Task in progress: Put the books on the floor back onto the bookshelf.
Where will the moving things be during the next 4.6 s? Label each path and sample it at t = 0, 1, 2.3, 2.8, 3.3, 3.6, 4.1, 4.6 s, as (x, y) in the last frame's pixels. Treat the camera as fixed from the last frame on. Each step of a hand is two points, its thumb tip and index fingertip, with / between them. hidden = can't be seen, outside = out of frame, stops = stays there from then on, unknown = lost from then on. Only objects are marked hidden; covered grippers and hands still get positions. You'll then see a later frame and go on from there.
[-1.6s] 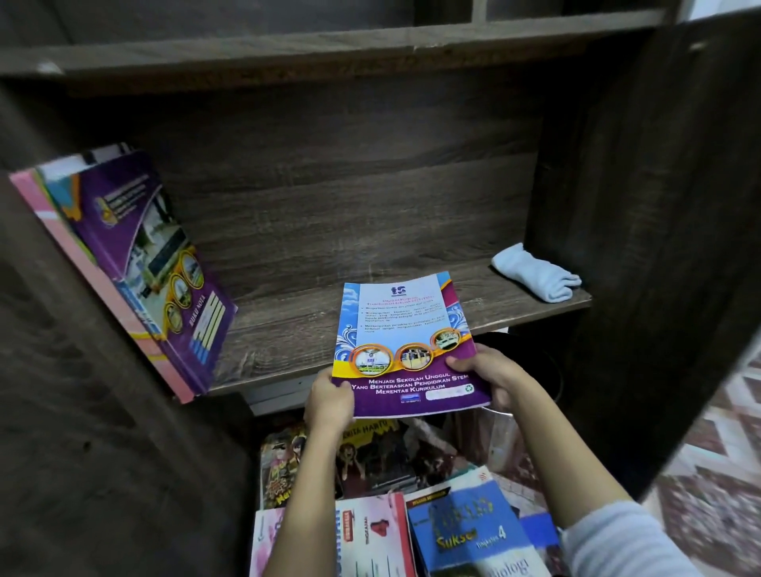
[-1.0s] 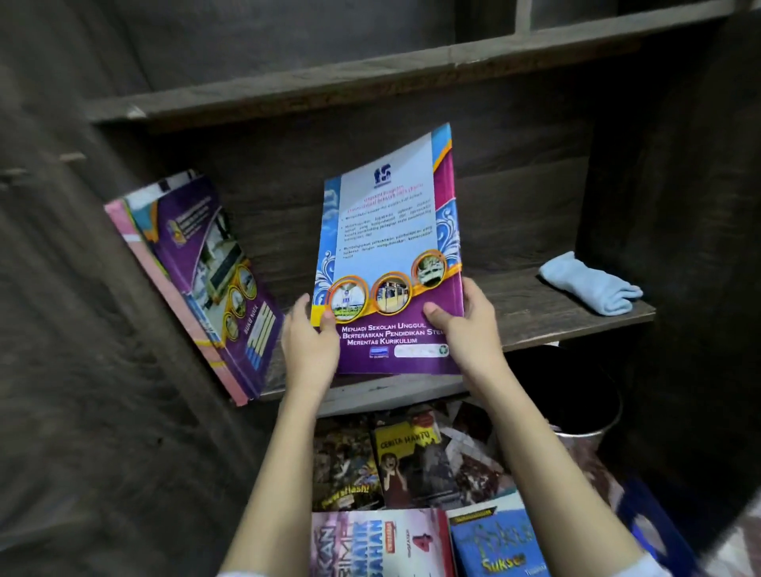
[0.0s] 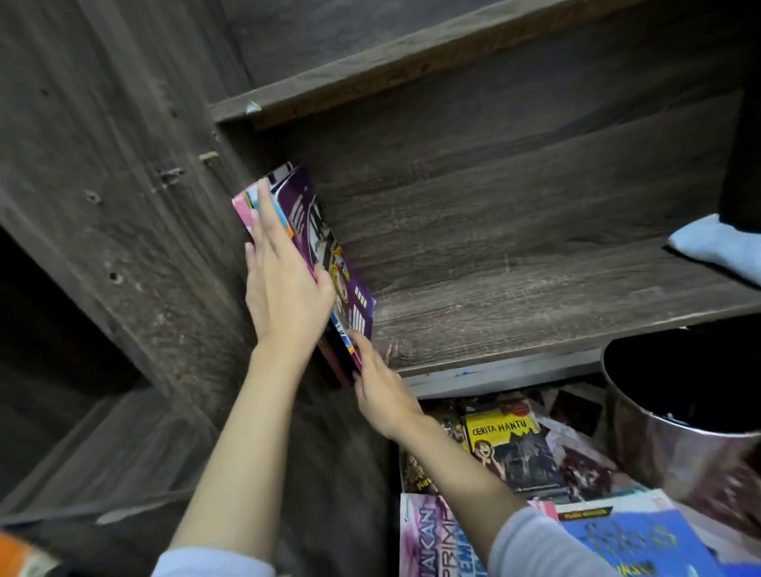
pink Anjakan Prima mathematics book: (440, 541) (440, 541) (440, 541) (440, 541) (440, 541) (440, 541) (482, 549) (481, 550)
left hand: (313, 263)/(253, 182) (307, 266)/(261, 216) (420, 329)/(403, 280) (454, 479)/(456, 451) (463, 537)/(454, 489) (462, 539)/(448, 489) (461, 538)/(451, 485) (461, 531)/(451, 489)
right hand: (360, 373)/(349, 323) (359, 379)/(359, 336) (587, 388)/(572, 369) (517, 523)/(519, 488) (494, 538)/(497, 493) (496, 542)/(496, 492) (495, 546)/(496, 504) (493, 538)/(486, 488)

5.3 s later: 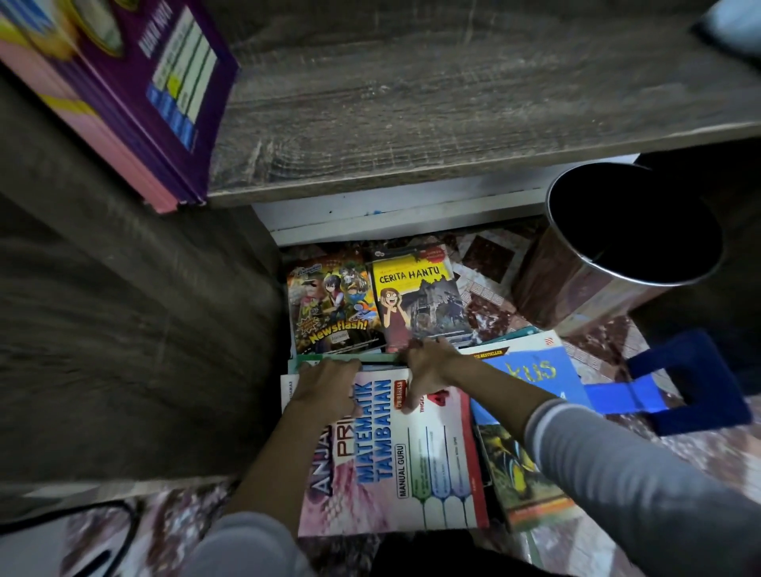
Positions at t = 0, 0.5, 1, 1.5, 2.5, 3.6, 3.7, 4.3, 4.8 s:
pink Anjakan Prima mathematics book: (386, 450) (416, 410) (452, 395) (583, 443) (551, 180) (590, 85) outside (655, 202) (512, 227)
teal OMG 6.0 workbook: (357, 359) (405, 336) hidden hidden (558, 334) outside outside (568, 107) (549, 93)
left hand: (362, 405)/(358, 369) (384, 356)/(365, 293) (380, 389)/(369, 366) (338, 414)/(350, 337) (463, 199)/(440, 199) outside/(566, 22) outside (464, 180)/(482, 153) (486, 174)/(478, 149)
right hand: (400, 410)/(406, 370) (429, 385)/(430, 362) (511, 386)/(513, 363) (721, 403)/(725, 351) (606, 184)/(609, 165) (610, 201)/(612, 87) (707, 111)/outside (568, 142)/(571, 175) (632, 114)/outside

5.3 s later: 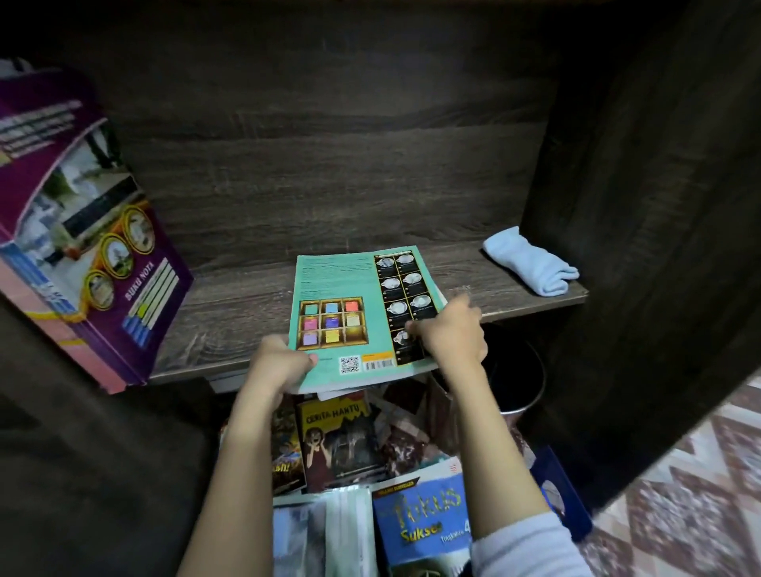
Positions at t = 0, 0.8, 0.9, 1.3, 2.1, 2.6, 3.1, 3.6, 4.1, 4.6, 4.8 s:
pink Anjakan Prima mathematics book: (357, 390) (384, 316) (384, 316) (384, 316) (384, 316) (384, 316) (384, 316) (384, 316) (368, 315) (372, 319) (370, 321)
teal OMG 6.0 workbook: (363, 315) (327, 274) (301, 256) (158, 207) (105, 228) (117, 240) (120, 237) (92, 225) (101, 247) stops
left hand: (313, 359)/(310, 347) (256, 321)/(237, 308) (239, 265)/(220, 257) (173, 153)/(58, 31) (44, 239)/outside (47, 237)/outside (57, 255)/outside (77, 284)/outside (310, 335)/(306, 354) (320, 355)/(323, 360) (316, 357)/(319, 358)
right hand: (405, 323)/(450, 309) (359, 284)/(373, 245) (331, 280)/(356, 230) (178, 333)/(176, 252) (116, 365)/(113, 293) (124, 399)/(136, 313) (134, 389)/(147, 315) (221, 322)/(212, 297) (441, 307)/(439, 293) (420, 346)/(436, 345) (414, 349)/(414, 354)

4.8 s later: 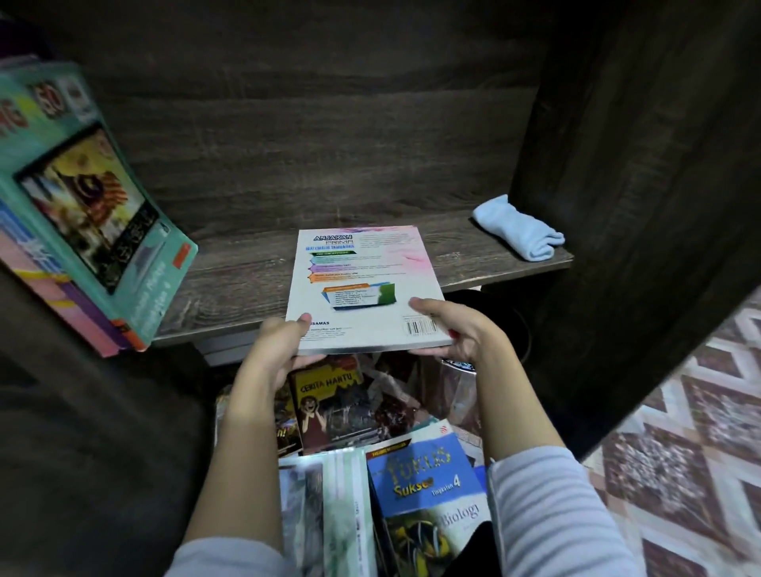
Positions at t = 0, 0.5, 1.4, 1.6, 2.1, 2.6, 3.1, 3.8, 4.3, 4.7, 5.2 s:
pink Anjakan Prima mathematics book: (364, 285) (360, 256) (117, 165) (64, 190) (73, 206) (91, 198) (87, 200) (94, 203) stops
left hand: (312, 318)/(315, 321) (300, 303)/(306, 304) (107, 106)/outside (47, 150)/outside (51, 216)/outside (58, 185)/outside (54, 200)/outside (61, 201)/outside (64, 209)/outside (178, 361)/(187, 325) (266, 463)/(274, 434)
right hand: (408, 310)/(408, 315) (406, 282)/(405, 261) (167, 290)/(168, 229) (139, 323)/(132, 259) (154, 340)/(135, 277) (133, 343)/(141, 267) (139, 356)/(147, 300) (146, 346)/(155, 295) (149, 343)/(159, 294) (231, 375)/(222, 364) (315, 471)/(323, 433)

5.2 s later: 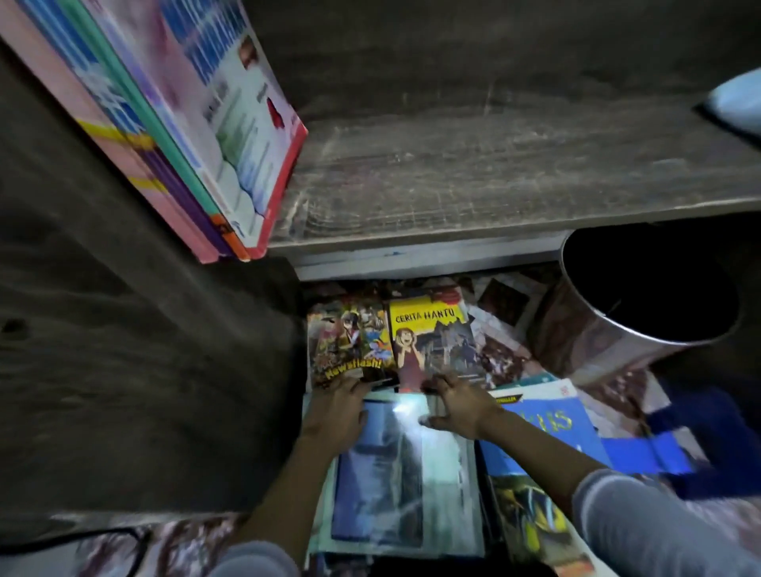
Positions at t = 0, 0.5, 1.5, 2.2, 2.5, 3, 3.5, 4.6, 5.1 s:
green Bahasa Melayu 7.0 workbook: (395, 473) (395, 473) (400, 487) (457, 557) (577, 488) (554, 240) (510, 254) outside (474, 316)
white and turquoise PBD Plus book: hidden hidden hidden hidden hidden hidden hidden (658, 83) (584, 200)
left hand: (368, 401)/(375, 371) (387, 419)/(376, 378) (384, 441)/(375, 403) (424, 415)/(389, 382) (522, 301)/(512, 141) (460, 270)/(332, 260) (441, 270)/(432, 297) outside (515, 233)/(522, 236)
right hand: (419, 417)/(425, 377) (424, 431)/(430, 387) (420, 461)/(419, 424) (486, 446)/(482, 410) (606, 395)/(621, 367) (608, 288)/(609, 267) (577, 262)/(614, 254) (637, 200)/(662, 164) (558, 239)/(565, 244)

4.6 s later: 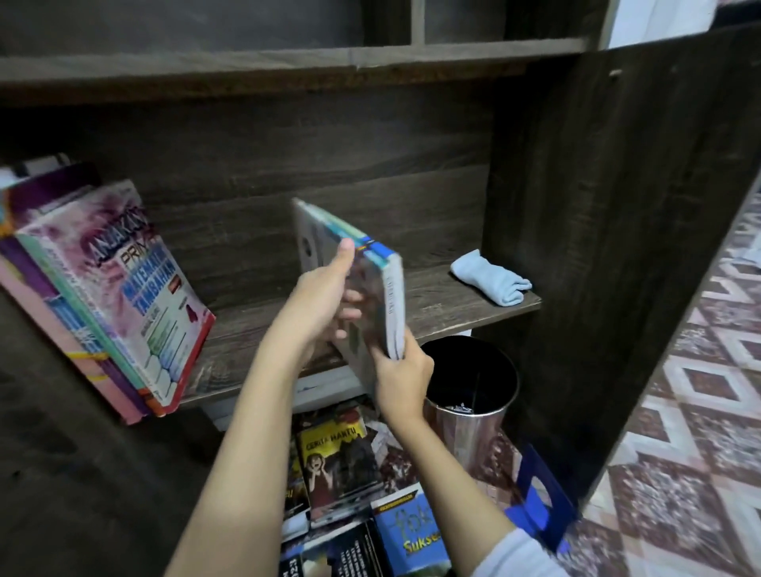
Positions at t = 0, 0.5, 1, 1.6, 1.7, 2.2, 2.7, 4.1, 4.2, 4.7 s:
green Bahasa Melayu 7.0 workbook: (354, 244) (344, 424) hidden hidden hidden (399, 329) stops
white and turquoise PBD Plus book: (347, 297) (371, 337) (360, 333) (350, 329) (354, 329) (334, 345) (296, 278) (145, 299) stops
left hand: (343, 235)/(361, 270) (330, 363)/(340, 363) (324, 371)/(327, 369) (305, 369)/(310, 372) (305, 368)/(310, 374) (261, 365)/(266, 363) (202, 335)/(193, 326) (113, 269)/(69, 208) (114, 269)/(69, 207) (116, 295)/(65, 210)
right hand: (373, 339)/(382, 320) (364, 361)/(376, 361) (395, 340)/(427, 370) (405, 341)/(434, 323) (408, 335)/(434, 323) (367, 368)/(370, 355) (317, 332)/(334, 289) (135, 426)/(169, 331) (167, 432)/(175, 339) (177, 423)/(188, 357)

